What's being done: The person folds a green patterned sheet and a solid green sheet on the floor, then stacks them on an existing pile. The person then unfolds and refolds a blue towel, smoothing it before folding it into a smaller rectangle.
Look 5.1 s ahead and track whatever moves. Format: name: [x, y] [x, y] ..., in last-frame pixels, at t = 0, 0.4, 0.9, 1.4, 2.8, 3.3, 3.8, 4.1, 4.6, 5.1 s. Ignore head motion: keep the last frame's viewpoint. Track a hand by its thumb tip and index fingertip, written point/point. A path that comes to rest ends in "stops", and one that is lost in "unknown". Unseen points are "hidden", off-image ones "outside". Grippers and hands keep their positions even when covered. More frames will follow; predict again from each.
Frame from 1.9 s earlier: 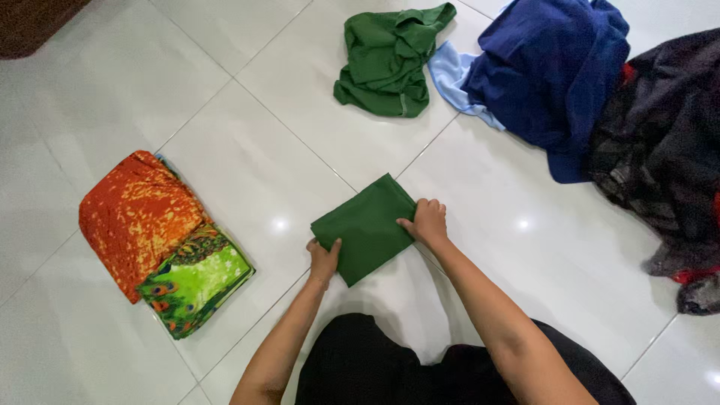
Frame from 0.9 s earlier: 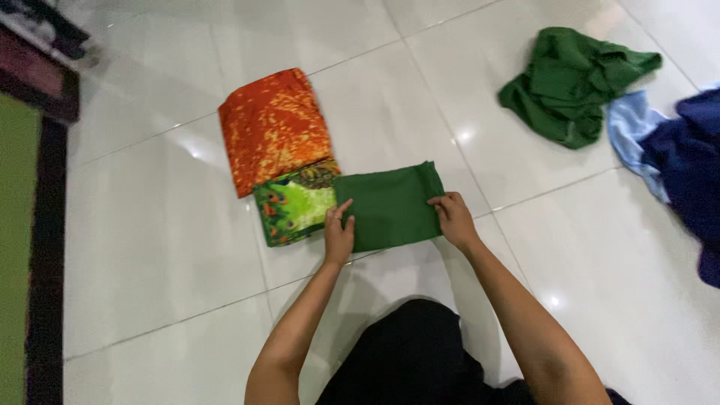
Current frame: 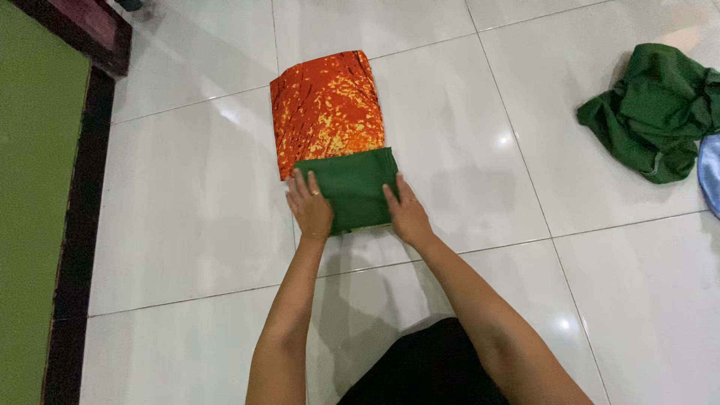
folded solid green sheet: [351, 190] [333, 201] stops
dark blue towel: outside outside outside outside outside outside outside outside outside [599, 264]
left hand: [322, 194]/[307, 171] [354, 206]/[322, 175] [349, 202]/[322, 176] [497, 175]/[476, 138] outside outside outside outside outside outside/[691, 259]
right hand: [391, 212]/[383, 186] [391, 230]/[384, 202] [438, 247]/[436, 216] [581, 261]/[606, 228] outside outside outside outside outside outside

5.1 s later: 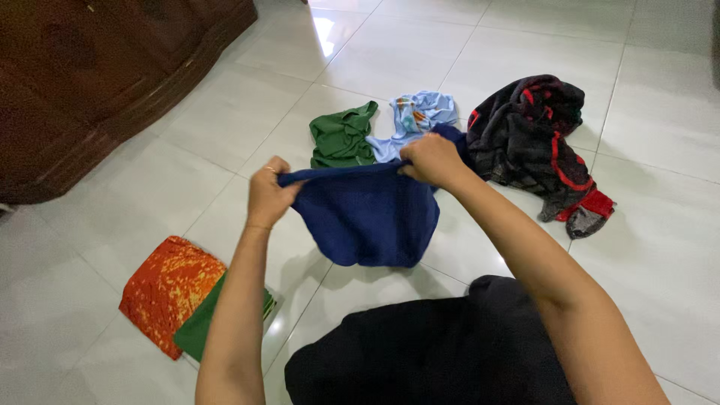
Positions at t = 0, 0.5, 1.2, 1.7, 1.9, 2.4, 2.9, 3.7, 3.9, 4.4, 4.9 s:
dark blue towel: [369, 211] [401, 220] [401, 233] [405, 235] [402, 231] [401, 226] [394, 231] [410, 216] [423, 214] [421, 224] [435, 223]
left hand: [305, 176]/[285, 176] [329, 232]/[326, 224] [305, 202]/[302, 198] [343, 248]/[341, 240] [376, 253]/[376, 244] [397, 268]/[395, 248] [337, 240]/[326, 240] [365, 232]/[366, 224] [364, 223]/[364, 218] [367, 219]/[352, 218] [402, 227]/[411, 226]
right hand: [402, 173]/[409, 161] [397, 150]/[409, 145] [450, 229]/[452, 211] [468, 216]/[466, 211] [428, 256]/[426, 226] [420, 270]/[414, 255] [398, 220]/[399, 203] [461, 164]/[461, 162] [511, 164]/[516, 161] [426, 210]/[439, 186] [411, 209]/[422, 192]

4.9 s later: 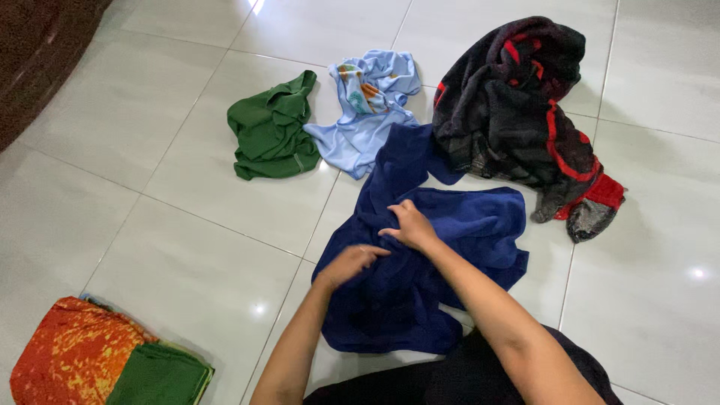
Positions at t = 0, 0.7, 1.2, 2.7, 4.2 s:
dark blue towel: [411, 259] [412, 254] [368, 249] [336, 267] [326, 224]
left hand: [372, 257]/[383, 251] [371, 214]/[364, 212] [239, 214]/[235, 208] [306, 222]/[301, 219] [285, 284]/[292, 274]
right hand: [380, 233]/[390, 207] [407, 224]/[414, 212] [368, 181]/[370, 174] [467, 193]/[475, 188] [403, 269]/[405, 255]

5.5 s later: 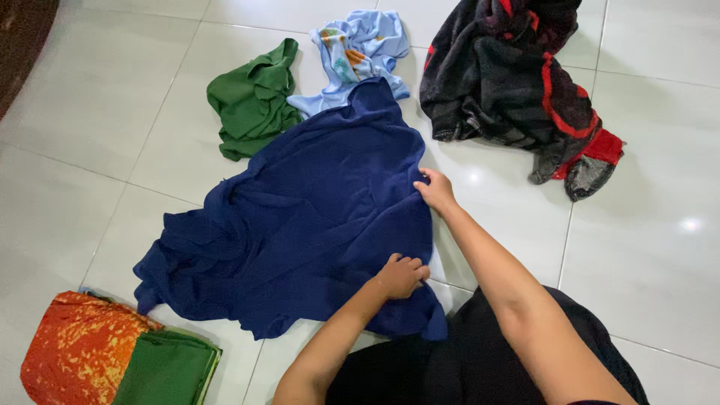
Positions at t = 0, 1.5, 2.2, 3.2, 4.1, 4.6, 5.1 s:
dark blue towel: [321, 223] [321, 219] [334, 212] [352, 213] [336, 231] [343, 224] [345, 225]
left hand: [420, 286]/[424, 277] [196, 282]/[177, 319] [291, 261]/[282, 241] [294, 278]/[283, 260] [188, 251]/[177, 235] [355, 289]/[342, 281] [293, 249]/[291, 259]
right hand: [415, 184]/[418, 171] [314, 276]/[299, 246] [321, 223]/[321, 216] [342, 245]/[345, 218] [366, 248]/[371, 230] [384, 238]/[388, 229] [366, 278]/[362, 249]

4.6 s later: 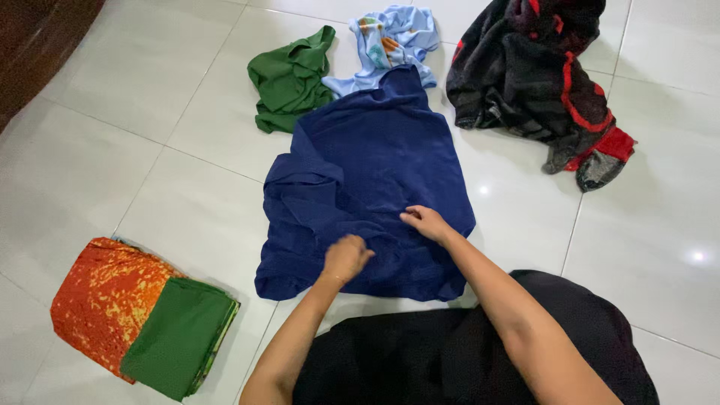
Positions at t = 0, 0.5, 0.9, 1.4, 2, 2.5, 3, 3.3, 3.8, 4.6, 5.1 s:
dark blue towel: [366, 197] [367, 198] [372, 192] [382, 201] [372, 194] [376, 195] [377, 190] [374, 191] [371, 183] [372, 187] [367, 184]
left hand: [373, 255]/[361, 248] [317, 216]/[313, 225] [358, 154]/[356, 164] [413, 155]/[411, 137] [409, 220]/[415, 200] [366, 203]/[361, 183] [437, 294]/[435, 265] [431, 257]/[429, 245] [441, 249]/[441, 228] [450, 232]/[443, 220] [417, 204]/[418, 197]
right hand: [403, 215]/[406, 209] [383, 249]/[381, 223] [377, 216]/[383, 203] [426, 180]/[438, 155] [461, 173]/[450, 170] [433, 186]/[440, 192] [442, 192]/[445, 183] [445, 205]/[431, 189] [444, 204]/[428, 187] [433, 196]/[434, 191] [431, 181]/[421, 187]

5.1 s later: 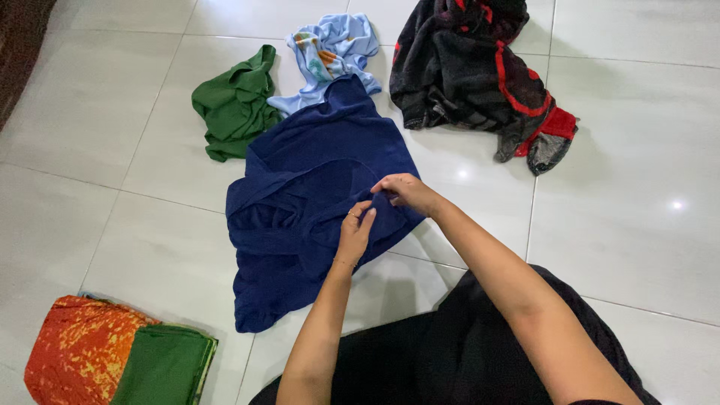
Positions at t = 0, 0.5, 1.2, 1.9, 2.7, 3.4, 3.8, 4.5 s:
dark blue towel: [322, 200] [322, 196] [311, 208] [315, 214] [309, 215] [306, 210] [303, 209] [312, 208]
left hand: [373, 212]/[374, 205] [369, 217]/[363, 211] [352, 233]/[345, 224] [341, 258]/[325, 251] [328, 259]/[319, 251] [298, 251]/[295, 242] [306, 276]/[299, 272] [341, 251]/[342, 240]
right hand: [384, 187]/[376, 194] [383, 200]/[383, 193] [358, 240]/[351, 233] [362, 205]/[359, 199] [357, 199]/[354, 194] [352, 189]/[351, 185] [355, 175]/[355, 170] [357, 246]/[346, 234]

